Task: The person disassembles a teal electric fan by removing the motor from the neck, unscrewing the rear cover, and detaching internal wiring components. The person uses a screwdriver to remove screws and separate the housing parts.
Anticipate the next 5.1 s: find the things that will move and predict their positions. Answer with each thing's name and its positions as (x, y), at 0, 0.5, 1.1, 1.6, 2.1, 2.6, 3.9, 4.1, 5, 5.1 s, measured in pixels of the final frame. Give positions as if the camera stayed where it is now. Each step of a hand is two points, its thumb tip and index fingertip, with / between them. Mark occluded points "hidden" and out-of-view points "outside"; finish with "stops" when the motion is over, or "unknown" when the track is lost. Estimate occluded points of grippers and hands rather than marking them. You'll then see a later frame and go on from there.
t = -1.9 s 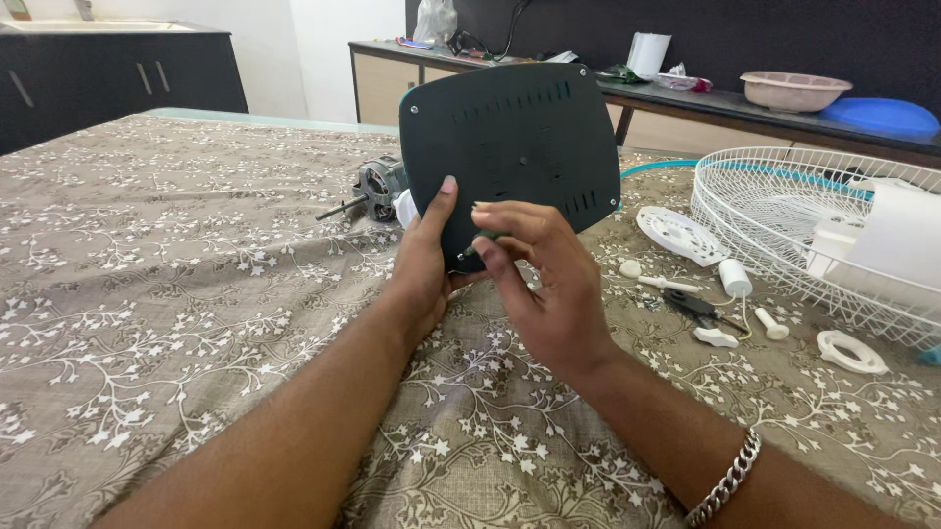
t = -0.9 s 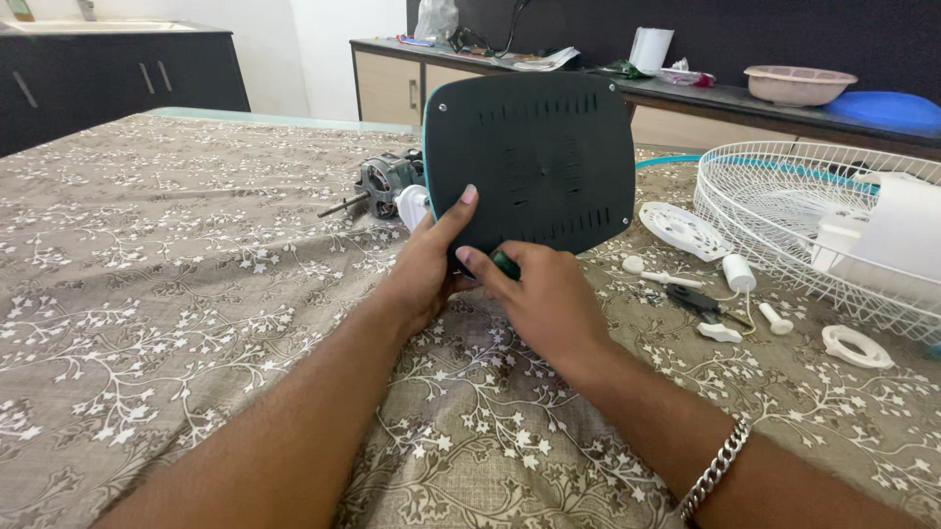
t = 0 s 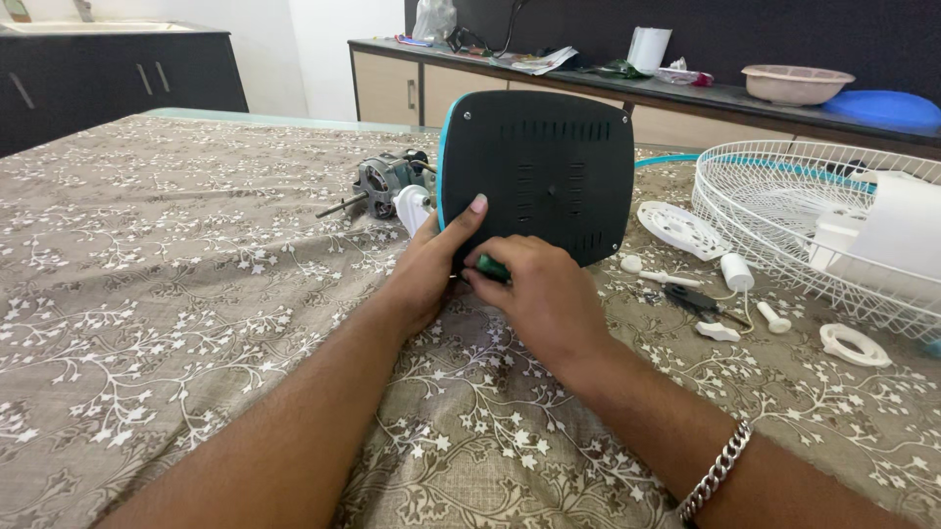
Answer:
black and teal fan base: (537, 182) (515, 188) (481, 178) (472, 158) (466, 146) (451, 149) (455, 144) stops
green-handled screwdriver: (493, 269) (516, 264) (620, 288) (627, 237) (586, 247) (588, 219) (593, 203) (596, 200) (604, 204) (599, 207)
small silver screw: (615, 247) (580, 258) (543, 269) (552, 245) (547, 235) (555, 206) (558, 213) (560, 217) stops
small silver screw: (625, 119) (612, 130) (589, 148) (579, 104) (574, 91) (541, 58) (555, 69) (561, 75) stops
left hand: (475, 200)/(486, 205) (444, 191)/(459, 200) (392, 173)/(402, 192) (368, 164)/(398, 193) (487, 205)/(482, 216) (530, 200)/(518, 198) (538, 211)/(514, 201) (539, 215)/(515, 200) (522, 199)/(508, 201) (519, 199)/(508, 203)
right hand: (469, 278)/(474, 261) (481, 272)/(483, 257) (601, 327)/(606, 316) (577, 252)/(591, 249) (548, 196)/(541, 229) (637, 182)/(591, 210) (573, 216)/(602, 164) (580, 207)/(594, 169) (596, 214)/(603, 171) (599, 215)/(600, 174)

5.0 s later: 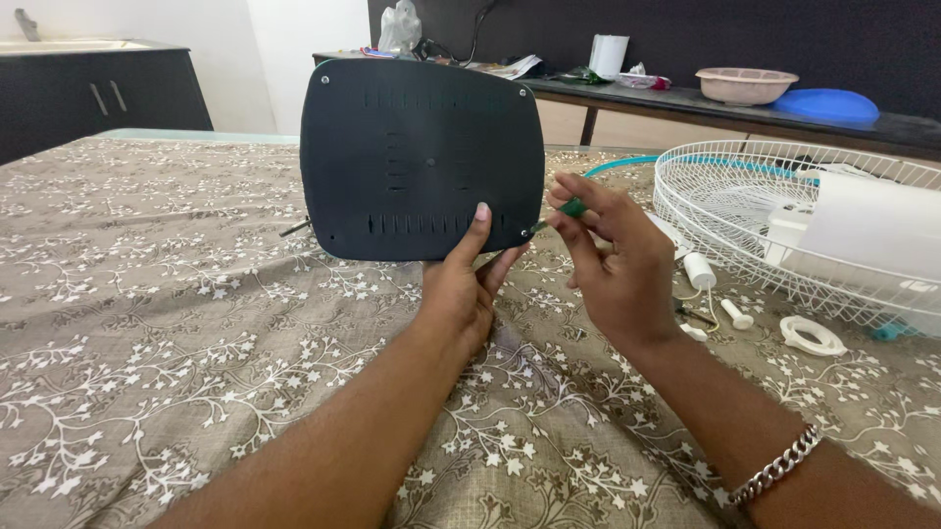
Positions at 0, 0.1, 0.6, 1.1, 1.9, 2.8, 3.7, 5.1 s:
green-handled screwdriver: (563, 215) (558, 218) (554, 220) (559, 214) (539, 221) (536, 224) (536, 229) (547, 229)
left hand: (484, 212)/(472, 213) (481, 211)/(472, 215) (482, 209)/(473, 209) (482, 210)/(472, 213) (475, 209)/(465, 210) (478, 212)/(470, 217) (500, 223)/(469, 209) (499, 224)/(468, 213)
right hand: (556, 224)/(560, 182) (559, 226)/(557, 185) (549, 230)/(545, 191) (549, 220)/(554, 176) (540, 237)/(530, 191) (540, 229)/(535, 199) (539, 233)/(538, 205) (541, 243)/(539, 202)

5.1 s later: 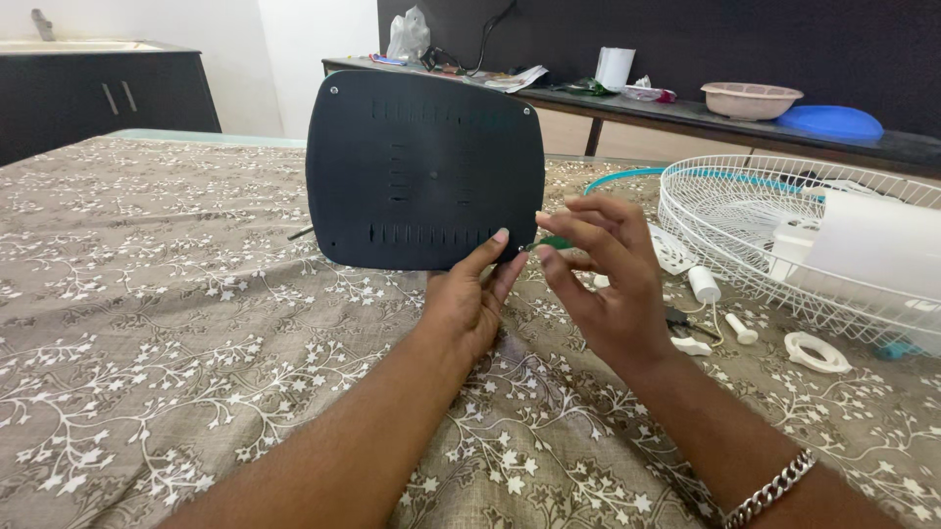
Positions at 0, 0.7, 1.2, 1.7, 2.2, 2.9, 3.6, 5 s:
black and teal fan base: (426, 172) (432, 172) (427, 173) (427, 174) (426, 171) (430, 178) (456, 174) (447, 174)
green-handled screwdriver: (553, 242) (551, 243) (551, 249) (547, 250) (561, 235) (583, 245) (553, 259) (587, 303)
small silver screw: (522, 247) (521, 254) (519, 251) (519, 252) (520, 250) (525, 251) (528, 257) (583, 342)
small silver screw: (526, 110) (533, 118) (527, 114) (526, 115) (525, 113) (528, 116) (560, 135) (552, 134)
left hand: (505, 236)/(474, 224) (506, 243)/(476, 236) (502, 237)/(479, 226) (501, 238)/(478, 245) (503, 235)/(487, 229) (503, 241)/(498, 239) (515, 252)/(513, 244) (494, 228)/(491, 243)
right hand: (547, 256)/(546, 216) (551, 256)/(543, 218) (543, 258)/(543, 232) (542, 256)/(541, 226) (554, 252)/(555, 214) (553, 230)/(562, 264) (535, 260)/(551, 273) (564, 327)/(574, 329)

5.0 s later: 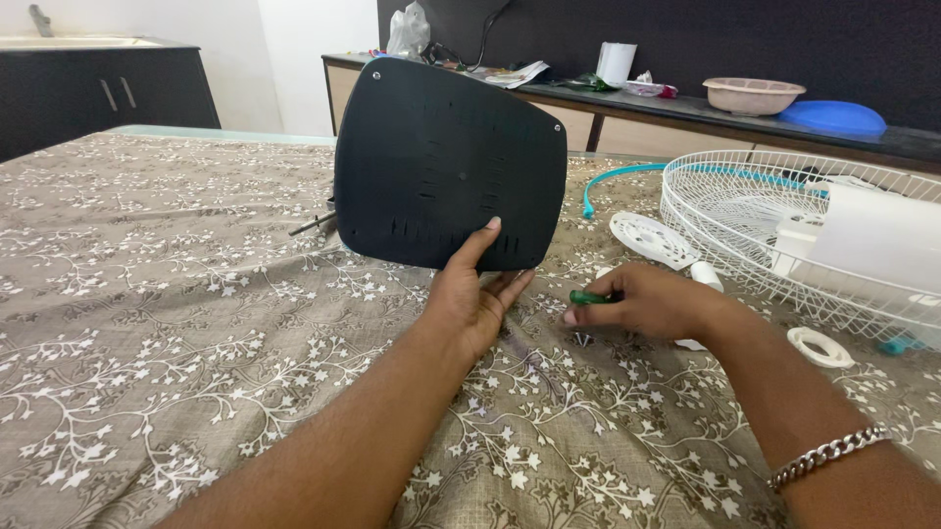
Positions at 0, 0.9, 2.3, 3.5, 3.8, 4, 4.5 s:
black and teal fan base: (450, 168) (449, 192) (446, 223) stops
green-handled screwdriver: (591, 298) (584, 184) (575, 216) (583, 190) (592, 168) (606, 174) (595, 165)
small silver screw: (557, 126) (541, 107) hidden (553, 159) stops
left hand: (498, 222)/(494, 237) (523, 232)/(533, 282) (546, 172)/(550, 154) (557, 179)/(555, 158) (555, 171)/(549, 163) (551, 168)/(549, 160) (565, 174)/(553, 158)
right hand: (568, 323)/(577, 324) (538, 183)/(539, 198) (581, 197)/(551, 197) (589, 181)/(585, 200) (600, 145)/(586, 175) (578, 164)/(582, 170) (570, 171)/(575, 158)

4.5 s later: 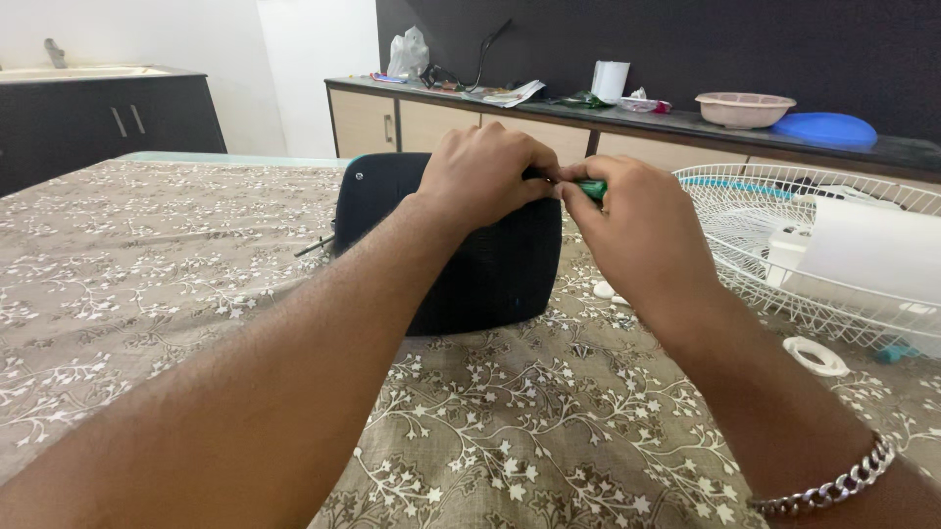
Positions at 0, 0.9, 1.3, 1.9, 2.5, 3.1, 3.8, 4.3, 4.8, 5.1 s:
green-handled screwdriver: (585, 188) (593, 181) (589, 188) (580, 187) (588, 181) (579, 190) (588, 185) (566, 191) (576, 195) (581, 192)
right hand: (561, 194)/(566, 181) (613, 194)/(601, 195) (572, 178)/(585, 190) (592, 188)/(606, 194) (568, 189)/(585, 175) (560, 196)/(564, 183) (584, 189)/(583, 158) (559, 211)/(560, 165) (564, 209)/(565, 157) (574, 204)/(569, 161)

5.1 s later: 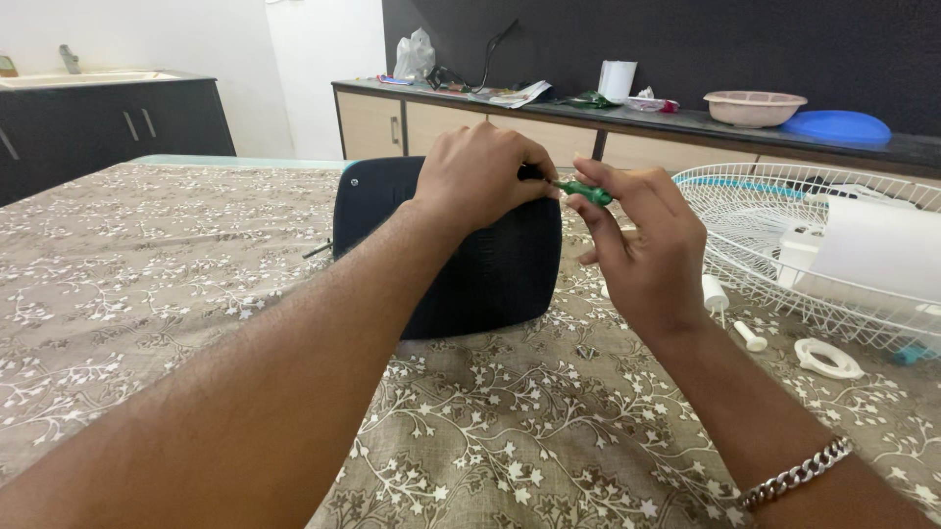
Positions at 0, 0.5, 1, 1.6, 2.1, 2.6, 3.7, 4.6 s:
green-handled screwdriver: (582, 191) (580, 186) (584, 183) (582, 187) (570, 188) (585, 190) (566, 192) (662, 182)
right hand: (575, 203)/(571, 160) (578, 202)/(573, 158) (581, 193)/(583, 154) (585, 202)/(584, 168) (582, 201)/(579, 169) (584, 202)/(592, 158) (576, 209)/(574, 175) (643, 179)/(637, 175)

